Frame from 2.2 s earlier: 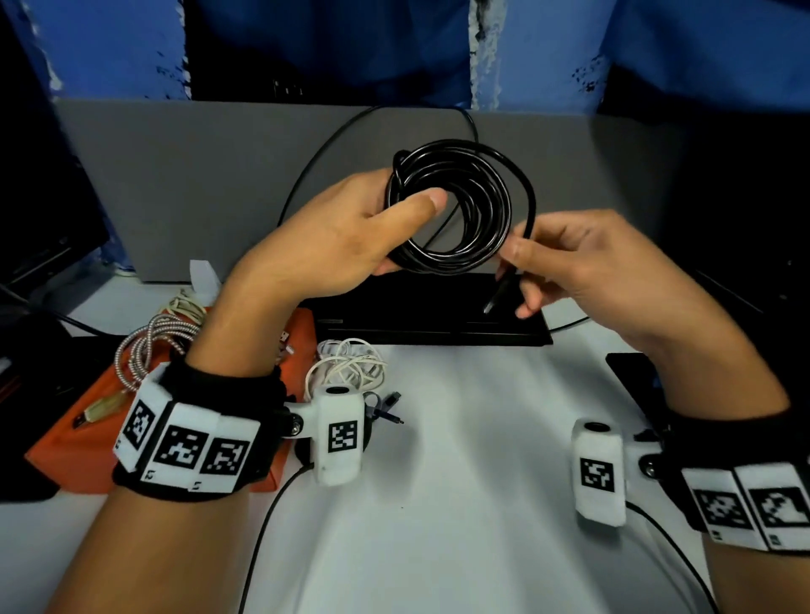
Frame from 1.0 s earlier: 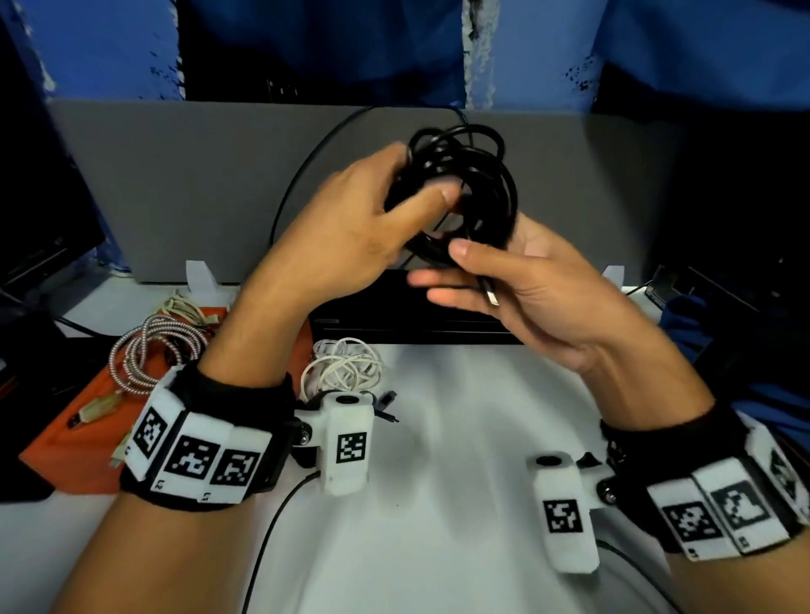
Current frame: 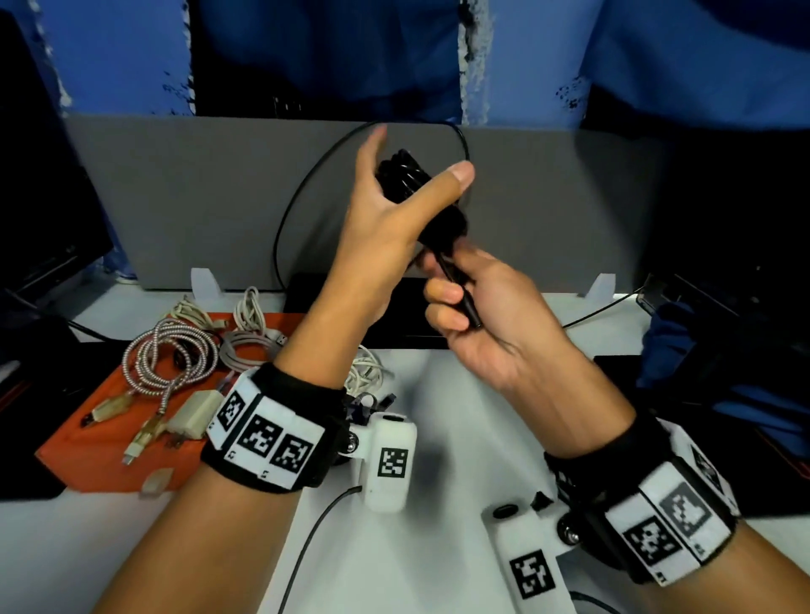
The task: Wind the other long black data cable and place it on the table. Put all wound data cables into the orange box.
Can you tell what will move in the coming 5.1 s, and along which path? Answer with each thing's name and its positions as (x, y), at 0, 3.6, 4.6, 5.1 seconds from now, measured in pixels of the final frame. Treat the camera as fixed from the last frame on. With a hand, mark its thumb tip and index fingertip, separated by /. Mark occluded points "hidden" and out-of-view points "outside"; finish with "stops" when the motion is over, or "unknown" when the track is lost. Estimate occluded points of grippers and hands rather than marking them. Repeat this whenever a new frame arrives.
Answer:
thick black coiled cable: (424, 209) (355, 428) hidden hidden
orange drawer box: (158, 405) (205, 483) (211, 474) (206, 475)
left hand: (462, 173)/(411, 141) (174, 339)/(195, 326) stops
right hand: (453, 248)/(441, 243) (345, 471)/(342, 431) unknown

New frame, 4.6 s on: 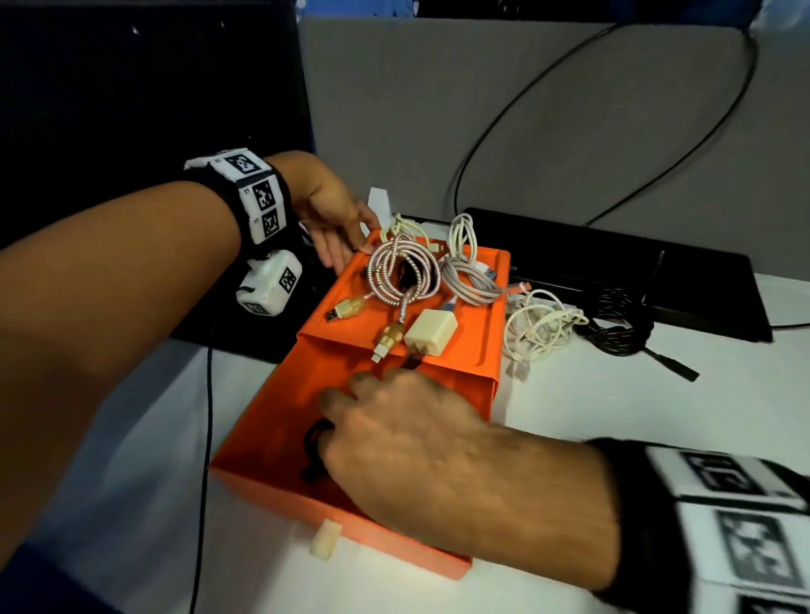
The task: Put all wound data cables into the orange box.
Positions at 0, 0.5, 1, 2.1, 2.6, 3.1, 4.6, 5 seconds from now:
thin black coiled cable: (616, 322) (616, 322) (616, 322) hidden hidden (479, 370) (464, 383) (464, 383)
grey cable with white charger: (457, 296) (457, 296) (457, 296) (457, 296) (457, 296) (457, 296) (401, 339) (379, 376)
orange drawer box: (386, 380) (382, 380) (369, 384) (386, 379) (387, 383) (384, 378) (401, 392) (400, 376)

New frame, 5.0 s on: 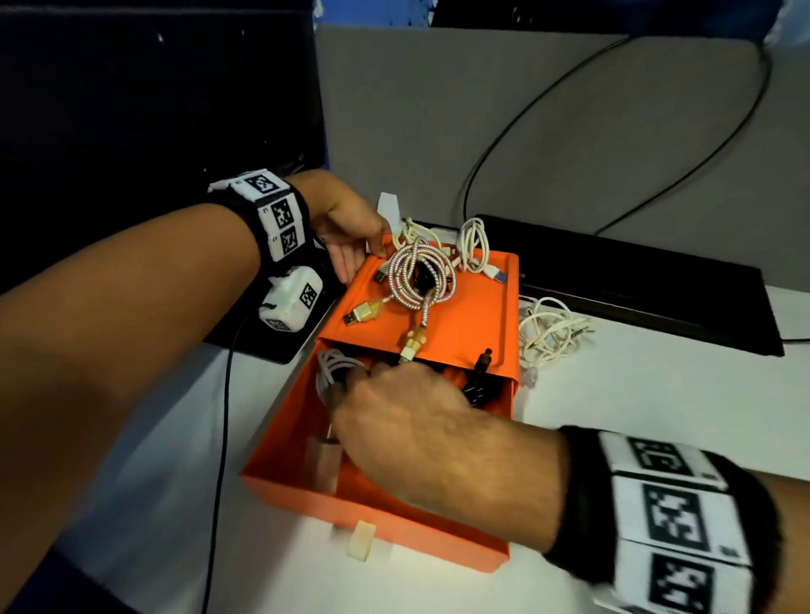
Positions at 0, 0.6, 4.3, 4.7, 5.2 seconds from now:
grey cable with white charger: (393, 379) (374, 426) stops
white coiled cable: (473, 246) (473, 246) (479, 252) (476, 202) (475, 294)
left hand: (378, 254)/(381, 263) (386, 255)/(387, 267) (389, 258)/(378, 284) stops

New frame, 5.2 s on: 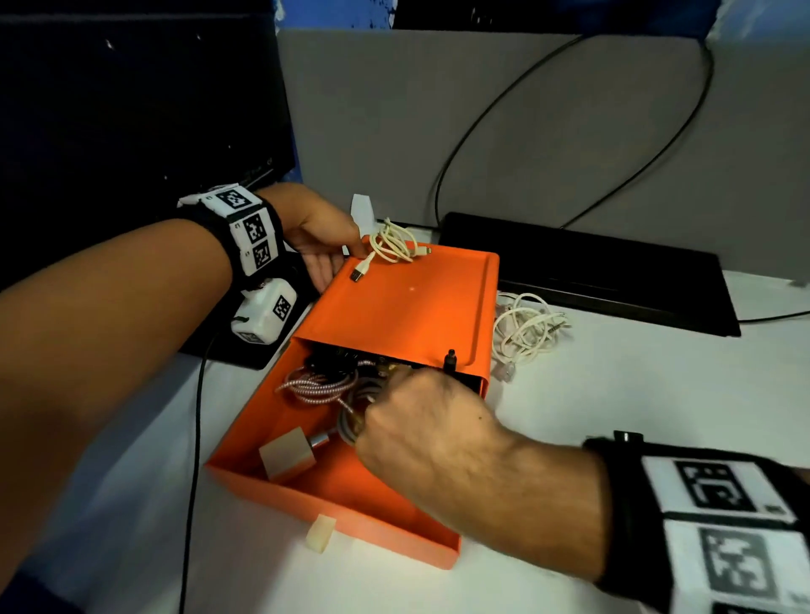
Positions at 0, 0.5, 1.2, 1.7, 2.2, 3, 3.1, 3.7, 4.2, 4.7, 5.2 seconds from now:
white coiled cable: (446, 288) (448, 408) stops
cream coiled cable: (392, 243) (392, 243) (427, 224) (400, 323) (363, 457) stops
long loosely bundled white cable: (526, 328) (526, 328) (526, 328) (526, 328) (562, 334) (593, 339) (607, 327) (623, 242) (597, 229) (595, 230) (590, 209)
orange drawer box: (377, 380) (389, 373) (427, 377) (427, 378) (418, 378) (426, 379) stops
left hand: (363, 259)/(354, 285) (372, 257)/(362, 293) (406, 264)/(394, 297) (409, 250)/(387, 297) (413, 253)/(389, 293) (434, 222)/(406, 229) (462, 207)/(435, 214) (600, 212)/(587, 224) (574, 202)/(569, 213) (589, 246)/(571, 228) (552, 222)/(553, 202)

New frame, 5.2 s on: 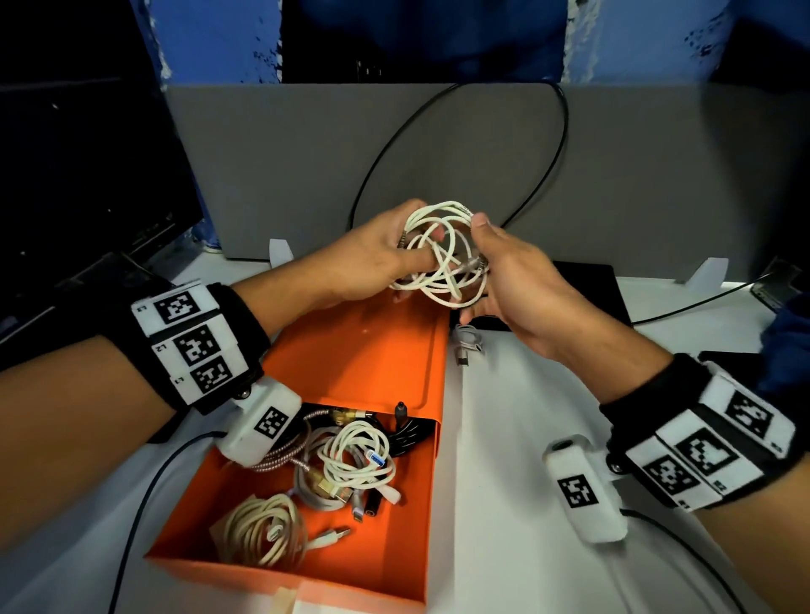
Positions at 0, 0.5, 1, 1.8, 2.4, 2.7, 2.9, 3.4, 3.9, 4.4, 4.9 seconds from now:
long loosely bundled white cable: (443, 253) (440, 254) (454, 222) (458, 225) (465, 195) (449, 188) (465, 192) (442, 215) (506, 208) (500, 269) (529, 228)
left hand: (437, 259)/(438, 239) (436, 241)/(432, 236) (476, 204)/(457, 209) (478, 201)/(464, 196) (394, 198)/(384, 229) (384, 128)/(382, 164) (444, 176)/(442, 212) (438, 187)/(428, 213) (403, 172)/(382, 203) (478, 207)/(473, 223) (417, 207)/(388, 218)
right hand: (473, 219)/(439, 234) (425, 236)/(417, 245) (464, 217)/(445, 211) (484, 203)/(451, 217) (572, 143)/(549, 196) (489, 207)/(486, 231) (496, 161)/(434, 204) (467, 208)/(453, 239) (591, 172)/(614, 207) (538, 152)/(532, 184) (641, 168)/(660, 197)

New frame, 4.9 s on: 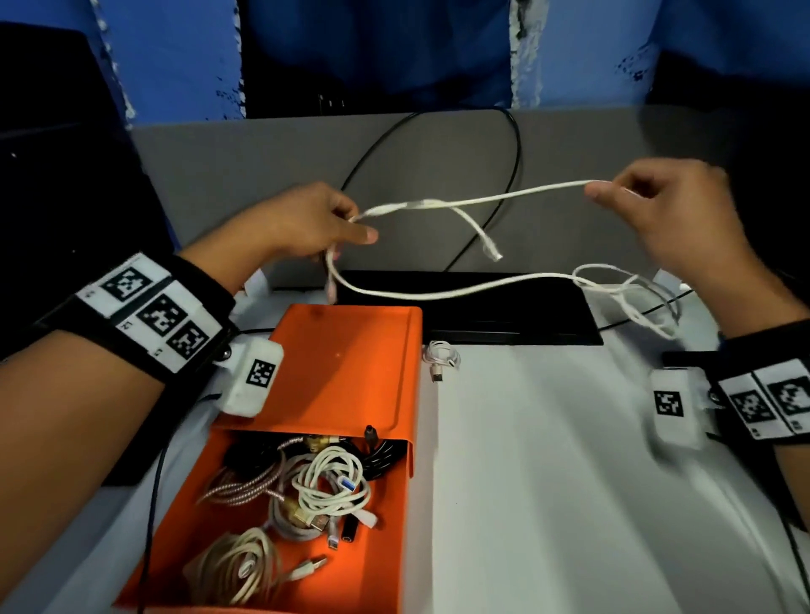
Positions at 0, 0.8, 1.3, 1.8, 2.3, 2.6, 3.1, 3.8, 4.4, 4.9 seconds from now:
long loosely bundled white cable: (487, 247) (448, 273) (427, 289) (480, 273) (551, 361) (560, 358) (570, 410) (476, 208) (486, 278) (511, 197)
left hand: (380, 233)/(354, 245) (431, 185)/(424, 166) (419, 227)/(411, 237) (294, 161)/(305, 152) (396, 164)/(406, 208) (418, 183)/(414, 243) (454, 192)/(477, 201) (422, 131)/(486, 163) (452, 215)/(439, 232) (388, 150)/(363, 193)
right hand: (583, 188)/(604, 213) (477, 204)/(460, 237) (474, 243)/(476, 253) (579, 246)/(608, 263) (470, 235)/(437, 249) (507, 165)/(493, 182) (425, 265)/(422, 284) (506, 179)/(512, 211) (458, 274)/(467, 298) (560, 239)/(525, 195)

